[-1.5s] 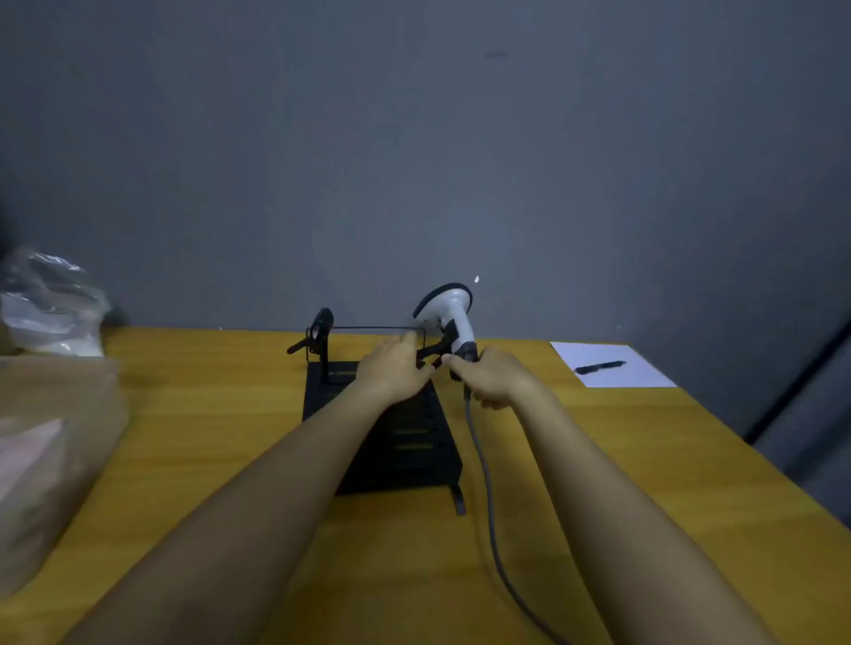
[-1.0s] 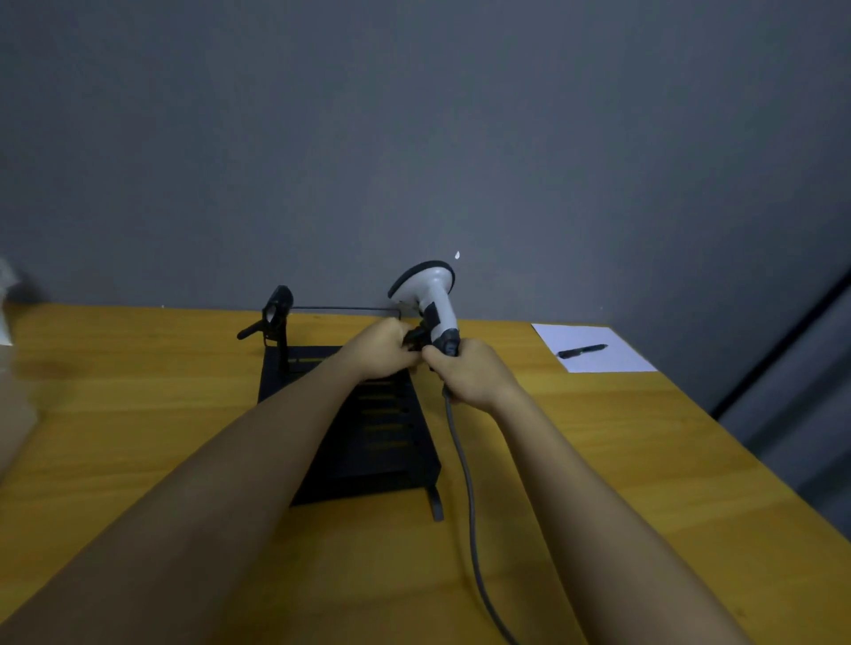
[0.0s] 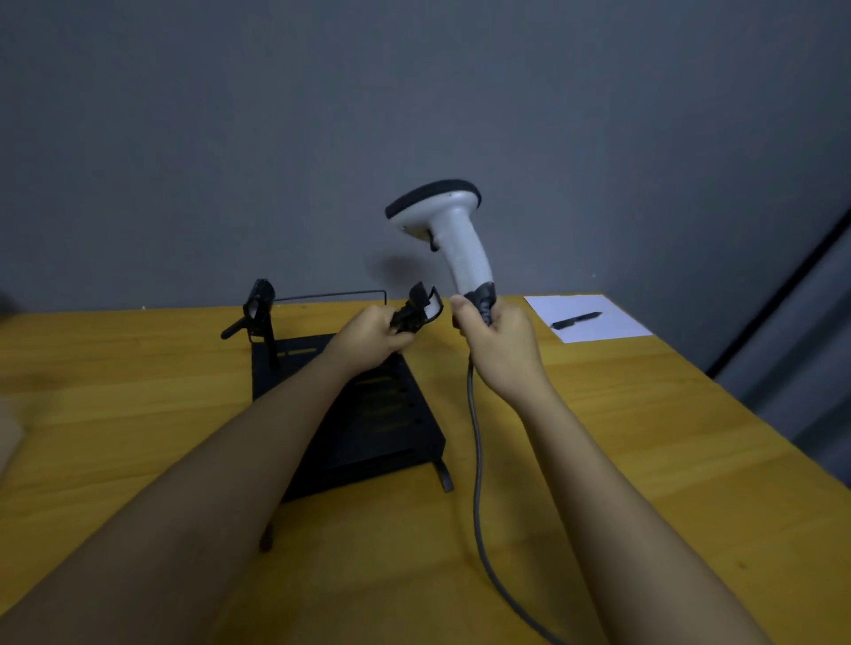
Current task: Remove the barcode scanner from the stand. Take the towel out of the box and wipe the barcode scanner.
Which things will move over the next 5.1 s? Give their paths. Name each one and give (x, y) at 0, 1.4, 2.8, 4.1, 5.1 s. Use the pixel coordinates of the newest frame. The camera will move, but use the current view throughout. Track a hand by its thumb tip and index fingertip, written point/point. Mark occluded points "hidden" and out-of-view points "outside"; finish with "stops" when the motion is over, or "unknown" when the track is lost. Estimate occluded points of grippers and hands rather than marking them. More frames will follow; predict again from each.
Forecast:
white and black barcode scanner: (452, 237) (191, 370) (266, 458) (39, 433) (28, 361)
left hand: (411, 335)/(396, 338) (192, 506)/(221, 472) (54, 578)/(118, 580) outside outside
right hand: (452, 296)/(472, 338) (263, 494)/(273, 488) (321, 411)/(193, 508) outside outside/(47, 335)

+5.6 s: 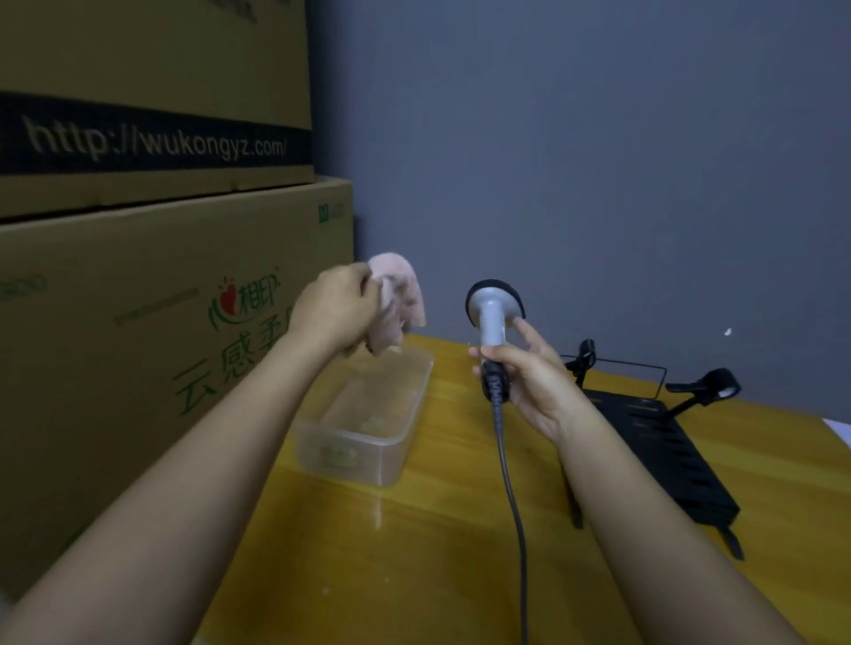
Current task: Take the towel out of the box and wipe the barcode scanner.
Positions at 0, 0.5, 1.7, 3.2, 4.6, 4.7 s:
white and black barcode scanner: (493, 326) (604, 461) (592, 465) (653, 359) (559, 427) (560, 420)
pink towel: (392, 302) (522, 538) (524, 523) (521, 493) (544, 590) (545, 585)
left hand: (375, 273)/(369, 293) (513, 491)/(503, 487) (497, 442)/(490, 452) (555, 336)/(545, 365) (541, 417)/(568, 424) (546, 415)/(565, 421)
right hand: (475, 357)/(512, 318) (600, 520)/(624, 436) (592, 521)/(623, 445) (632, 408)/(702, 342) (542, 499)/(626, 403) (539, 501)/(622, 400)

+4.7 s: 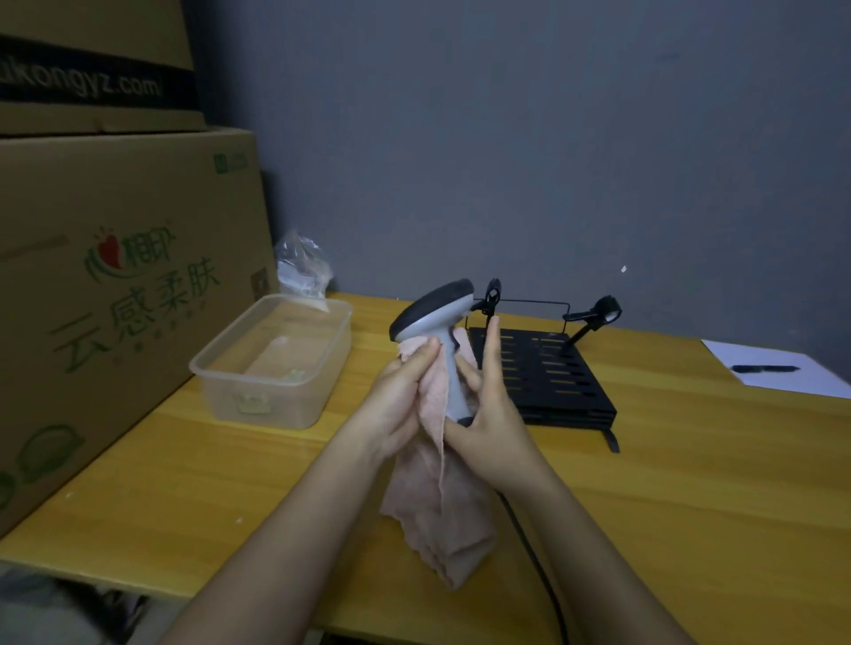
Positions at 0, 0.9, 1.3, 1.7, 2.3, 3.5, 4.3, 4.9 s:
white and black barcode scanner: (443, 338) (422, 331) (429, 336) (421, 341) (434, 329) (433, 326) (501, 325) (492, 325)
pink towel: (437, 484) (445, 474) (439, 455) (443, 446) (448, 440) (464, 444) (462, 458) (457, 489)
left hand: (438, 339)/(458, 344) (455, 348)/(458, 364) (411, 323)/(426, 353) (417, 316)/(470, 345) (439, 304)/(460, 322) (486, 360)/(493, 371) (516, 403)/(519, 405) (505, 407)/(475, 397)
right hand: (426, 411)/(496, 314) (446, 398)/(456, 387) (440, 409)/(454, 402) (460, 386)/(458, 390) (460, 391)/(456, 419) (465, 396)/(472, 415) (493, 332)/(484, 345) (491, 330)/(482, 347)

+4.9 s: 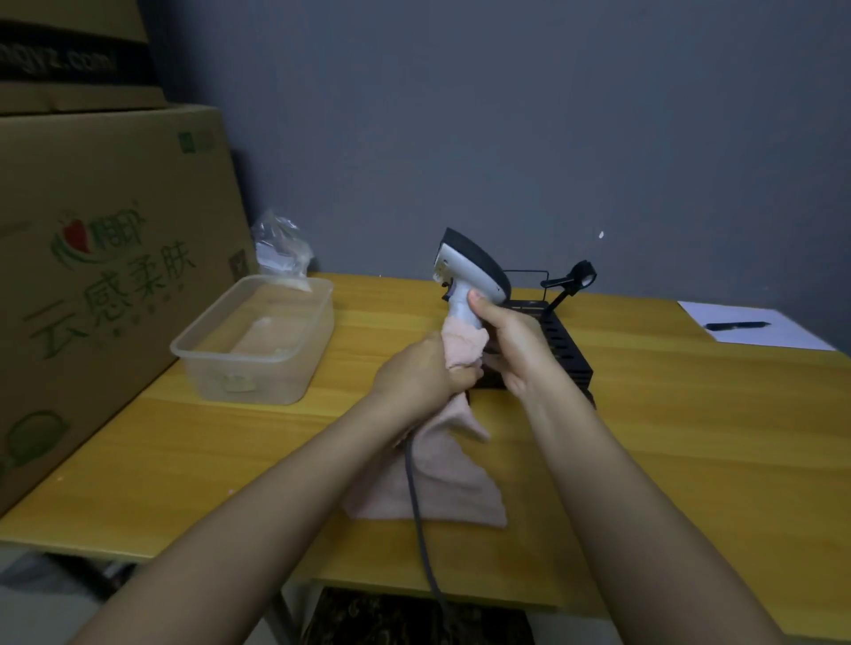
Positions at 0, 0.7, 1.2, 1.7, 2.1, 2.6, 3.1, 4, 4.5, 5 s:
white and black barcode scanner: (467, 291) (460, 308) (442, 307) (435, 296) (457, 303) (425, 302) (388, 308) (429, 319) (429, 316) (428, 310)
pink towel: (439, 450) (438, 427) (427, 426) (424, 425) (434, 421) (417, 443) (442, 360) (449, 228) (479, 293) (488, 259)
left hand: (481, 369)/(454, 363) (437, 282)/(493, 305) (425, 306)/(451, 315) (427, 296)/(455, 312) (433, 325)/(453, 346) (436, 320)/(453, 334) (386, 313)/(402, 323) (413, 290)/(447, 329) (413, 303)/(439, 345) (407, 293)/(434, 333)
right hand: (466, 296)/(458, 314) (463, 308)/(456, 331) (430, 364)/(454, 308) (439, 361)/(443, 301) (458, 358)/(457, 309) (428, 370)/(451, 310) (462, 364)/(466, 371) (459, 243)/(449, 203) (499, 253)/(491, 232) (505, 267)/(504, 265)

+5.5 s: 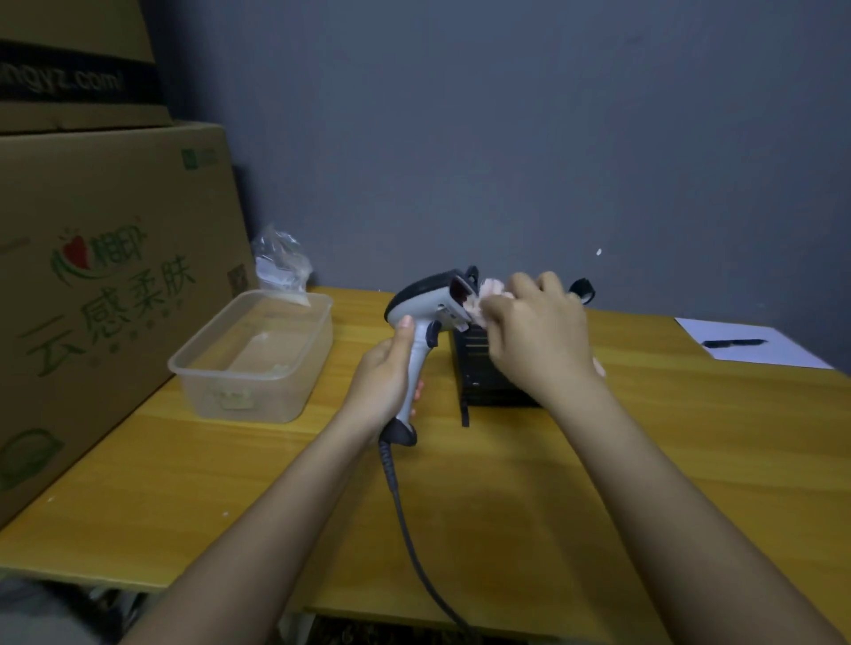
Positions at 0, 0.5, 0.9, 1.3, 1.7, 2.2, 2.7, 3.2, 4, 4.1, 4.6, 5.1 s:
white and black barcode scanner: (423, 330) (427, 326) (422, 324) (424, 326) (428, 327) (427, 327) (427, 324) (429, 313) (419, 327) (416, 321) (424, 341) (421, 328)
pink towel: (484, 298) (483, 275) (478, 296) (480, 271) (491, 290) (474, 285) (479, 292) (473, 308) (464, 262) (471, 288) (435, 293) (452, 288)
left hand: (404, 310)/(427, 346) (418, 309)/(434, 355) (413, 304)/(426, 349) (416, 312)/(434, 360) (413, 316)/(438, 351) (417, 312)/(442, 348) (417, 305)/(432, 352) (421, 296)/(431, 353) (404, 310)/(431, 351) (402, 309)/(430, 348) (416, 313)/(439, 370) (406, 309)/(435, 354)
right hand: (501, 313)/(497, 304) (479, 296)/(478, 293) (473, 282)/(463, 284) (487, 312)/(485, 305) (479, 295)/(473, 277) (490, 312)/(478, 294) (496, 320)/(489, 306) (476, 285)/(462, 266) (481, 307)/(463, 265) (484, 313)/(465, 273) (453, 316)/(436, 290) (443, 297)/(438, 282)

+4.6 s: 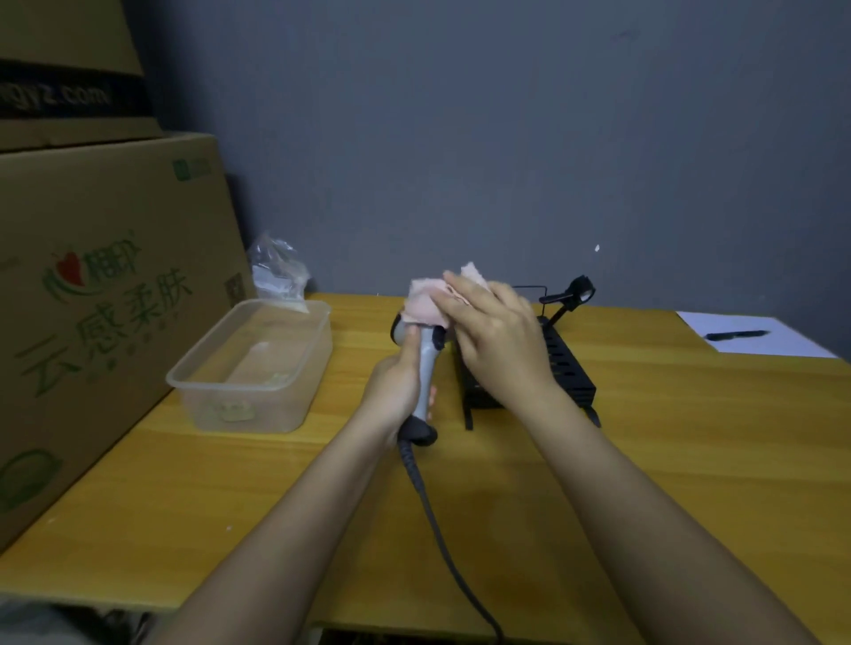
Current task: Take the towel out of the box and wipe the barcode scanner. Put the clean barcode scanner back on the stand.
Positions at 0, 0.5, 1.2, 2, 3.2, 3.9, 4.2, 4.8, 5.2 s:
white and black barcode scanner: (424, 346) (421, 333) (417, 324) (404, 321) (621, 245) (607, 256) (600, 251) (581, 268) (582, 271)
pink towel: (433, 298) (449, 292) (466, 283) (505, 391) (467, 490) stops
left hand: (415, 318)/(441, 374) (405, 314)/(436, 358) (401, 305)/(419, 355) (380, 313)/(416, 345) (626, 279)/(610, 276) (551, 255)/(569, 302) (551, 271)/(569, 307) (552, 273)/(570, 308) (551, 266)/(552, 303)
right hand: (453, 320)/(435, 294) (442, 301)/(436, 286) (472, 288)/(464, 277) (505, 340)/(494, 354) (610, 316)/(613, 278) (628, 260)/(599, 275) (624, 254)/(596, 274) (590, 272)/(580, 275) (579, 272)/(579, 271)

